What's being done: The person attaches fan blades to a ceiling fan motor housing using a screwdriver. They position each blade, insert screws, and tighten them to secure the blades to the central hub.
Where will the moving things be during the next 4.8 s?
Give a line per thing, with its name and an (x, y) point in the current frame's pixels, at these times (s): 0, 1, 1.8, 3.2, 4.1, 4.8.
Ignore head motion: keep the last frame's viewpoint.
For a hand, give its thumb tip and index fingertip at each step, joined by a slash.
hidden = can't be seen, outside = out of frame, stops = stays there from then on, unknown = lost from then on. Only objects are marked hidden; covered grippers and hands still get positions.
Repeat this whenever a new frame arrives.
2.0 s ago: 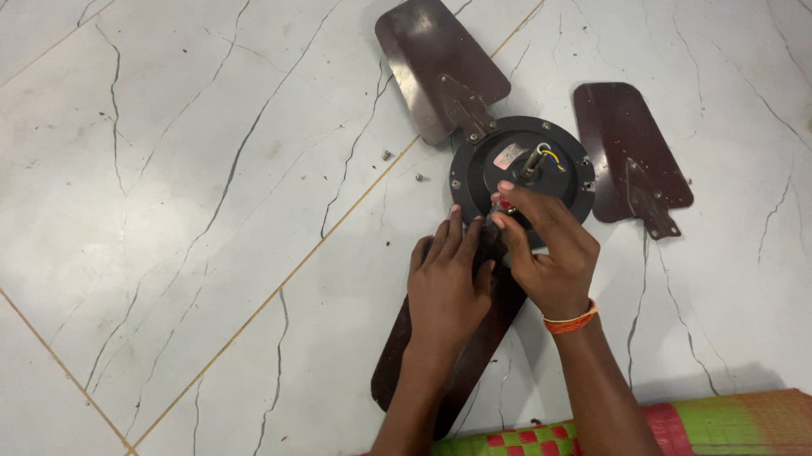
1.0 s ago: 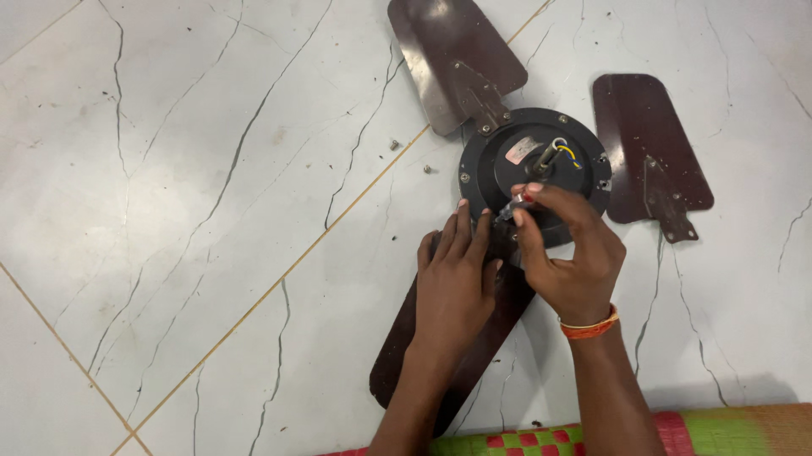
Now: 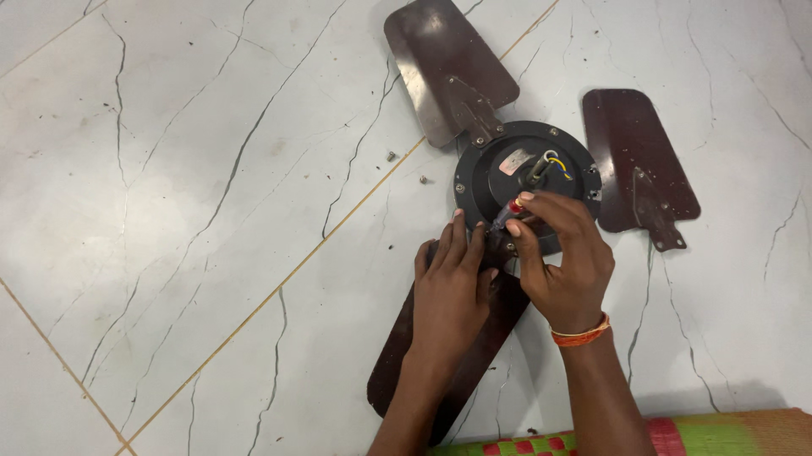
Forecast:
left hand: (491, 272)/(479, 225) (484, 274)/(482, 230) (485, 269)/(490, 233) stops
right hand: (511, 218)/(529, 199) (527, 204)/(542, 187) (526, 211)/(539, 198) (511, 212)/(511, 197) (517, 199)/(526, 190) (508, 209)/(535, 206)

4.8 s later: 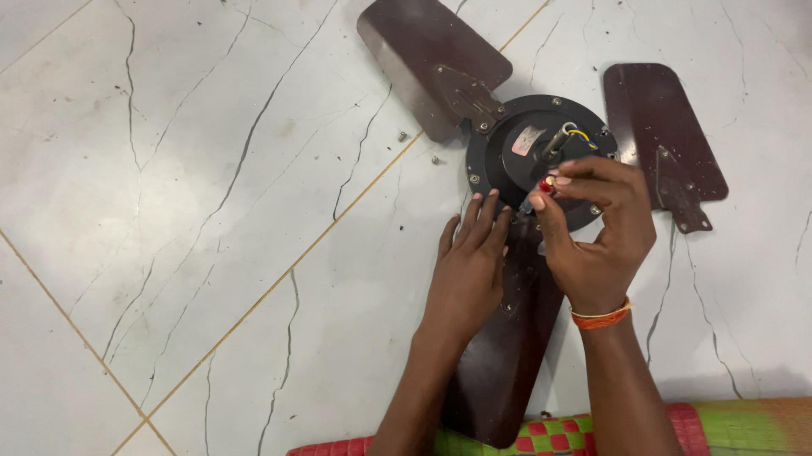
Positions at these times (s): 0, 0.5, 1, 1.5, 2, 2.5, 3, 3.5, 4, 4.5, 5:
right hand: (533, 187)/(563, 184) (538, 187)/(559, 173) (554, 192)/(566, 180) (540, 188)/(553, 166) (541, 192)/(587, 176) (547, 188)/(559, 180) (550, 187)/(562, 177) (537, 192)/(546, 181) (538, 188)/(549, 172) (555, 177)/(571, 175) (539, 190)/(559, 167)

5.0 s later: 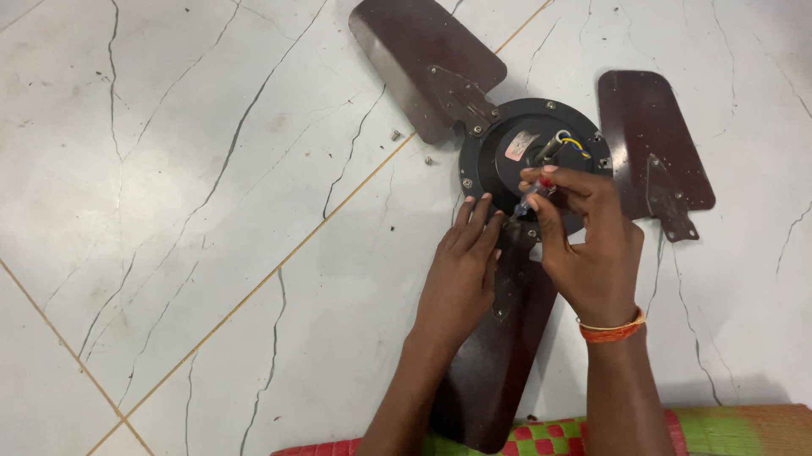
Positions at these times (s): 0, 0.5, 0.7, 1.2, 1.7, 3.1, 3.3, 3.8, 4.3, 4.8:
clear screwdriver with red cap: (528, 203) (528, 203) (523, 207) (541, 208) (526, 206) (567, 193) (612, 207) (605, 199) (614, 199) (625, 199)
left hand: (494, 252)/(499, 215) (495, 252)/(498, 213) (494, 252)/(498, 212) (494, 253)/(496, 216) (495, 252)/(498, 217) (497, 253)/(500, 216) (498, 250)/(500, 214) (506, 254)/(500, 210) (510, 269)/(499, 217) (504, 259)/(491, 206)
right hand: (531, 195)/(551, 173) (516, 206)/(534, 179) (513, 203)/(534, 189) (523, 194)/(563, 199) (527, 207)/(542, 182) (569, 183)/(608, 160) (632, 184)/(660, 162) (591, 183)/(611, 168) (597, 174)/(622, 173) (602, 173)/(614, 185)

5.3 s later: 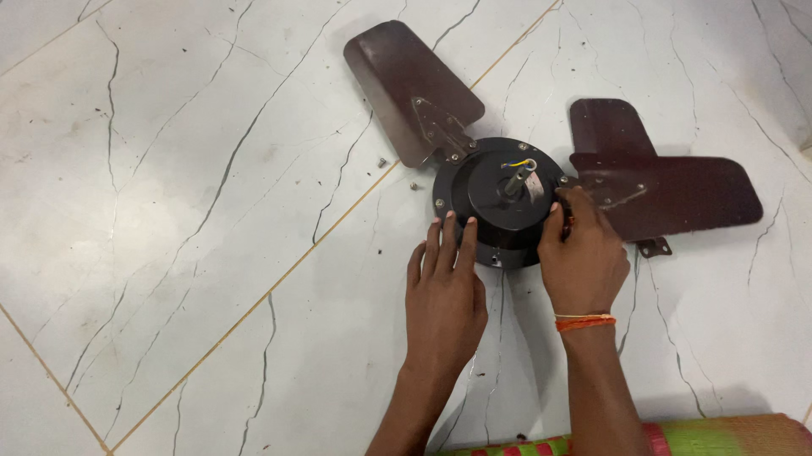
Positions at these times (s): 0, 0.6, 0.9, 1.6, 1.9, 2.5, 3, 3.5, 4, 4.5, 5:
clear screwdriver with red cap: (568, 222) hidden hidden (513, 247) (489, 253) (480, 268) hidden hidden hidden (454, 267) (449, 267)
left hand: (468, 276)/(468, 222) (458, 273)/(459, 223) (455, 273)/(454, 223) (455, 271)/(455, 220) (463, 278)/(449, 222) (437, 270)/(431, 216) (448, 261)/(431, 214) (447, 261)/(434, 216) (447, 263)/(435, 217) (441, 260)/(422, 218) (433, 258)/(406, 217)
right hand: (558, 208)/(563, 194) (543, 212)/(564, 203) (536, 214)/(563, 209) (478, 237)/(469, 226) (462, 237)/(446, 228) (468, 248)/(456, 221) (453, 260)/(433, 227) (448, 263)/(428, 226) (444, 260)/(426, 216) (445, 250)/(431, 214) (439, 251)/(425, 218)

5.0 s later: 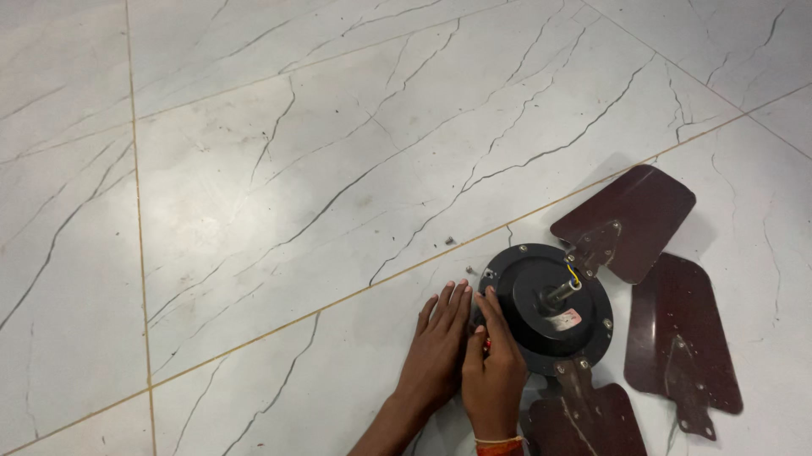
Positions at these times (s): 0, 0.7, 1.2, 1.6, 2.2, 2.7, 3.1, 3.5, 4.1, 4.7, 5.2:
black ceiling fan motor with two brown blades: (546, 307) (546, 307) (546, 307) (546, 307) (546, 307) (546, 307) (546, 307) (546, 307) (546, 307) (572, 318) (588, 321)
clear screwdriver with red cap: (487, 346) (485, 342) (489, 343) (496, 346) (498, 346) (507, 351) (507, 352) (516, 347) (530, 353) (537, 355) (577, 355)
left hand: (476, 334)/(466, 288) (467, 273)/(461, 232) (478, 284)/(481, 240) (466, 296)/(478, 271) (436, 348)/(454, 334) (430, 349)/(450, 336) (430, 350)/(450, 338) (465, 350)/(481, 337) (486, 335)/(493, 321) (497, 353)/(515, 329) (490, 338)/(503, 320)
right hand: (483, 328)/(481, 295) (480, 324)/(475, 294) (483, 322)/(476, 296) (487, 323)/(479, 298) (490, 322)/(481, 300) (495, 326)/(485, 305) (499, 325)/(487, 303) (505, 321)/(494, 300) (518, 323)/(507, 304) (526, 329)/(518, 310) (566, 330)/(556, 316)

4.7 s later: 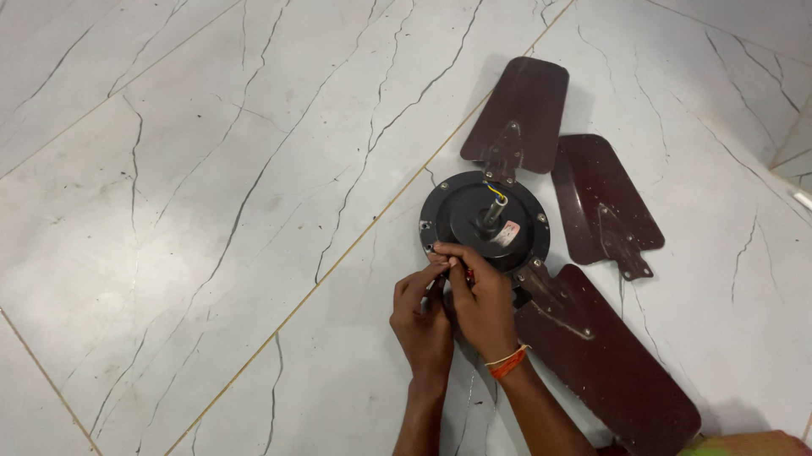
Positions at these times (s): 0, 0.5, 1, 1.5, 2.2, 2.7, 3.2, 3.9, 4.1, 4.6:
black ceiling fan motor with two brown blades: (485, 232) (500, 227) (496, 221) (512, 216) (523, 232) stops
clear screwdriver with red cap: (469, 279) (503, 261) hidden hidden hidden hidden hidden hidden (755, 318) (716, 310)
brown fan blade with metal bracket: (604, 201) (604, 201) (604, 201) (604, 201) (604, 201) (604, 201) (679, 193) (738, 214) (774, 185) (630, 220)
left hand: (437, 292)/(442, 263) (426, 280)/(432, 258) (458, 286)/(464, 238) (487, 292)/(514, 248) (582, 314)/(582, 271) (578, 321)/(585, 279) (580, 324)/(587, 279) (578, 322)/(589, 282) (579, 323)/(592, 282) (555, 301)/(541, 251)
right hand: (451, 259)/(437, 244) (486, 243)/(474, 233) (529, 249)/(518, 224) (689, 287)/(678, 248) (683, 282)/(677, 265) (633, 275)/(648, 243) (644, 268)/(645, 248) (729, 275)/(725, 253) (757, 270)/(757, 262) (691, 264)/(680, 276)

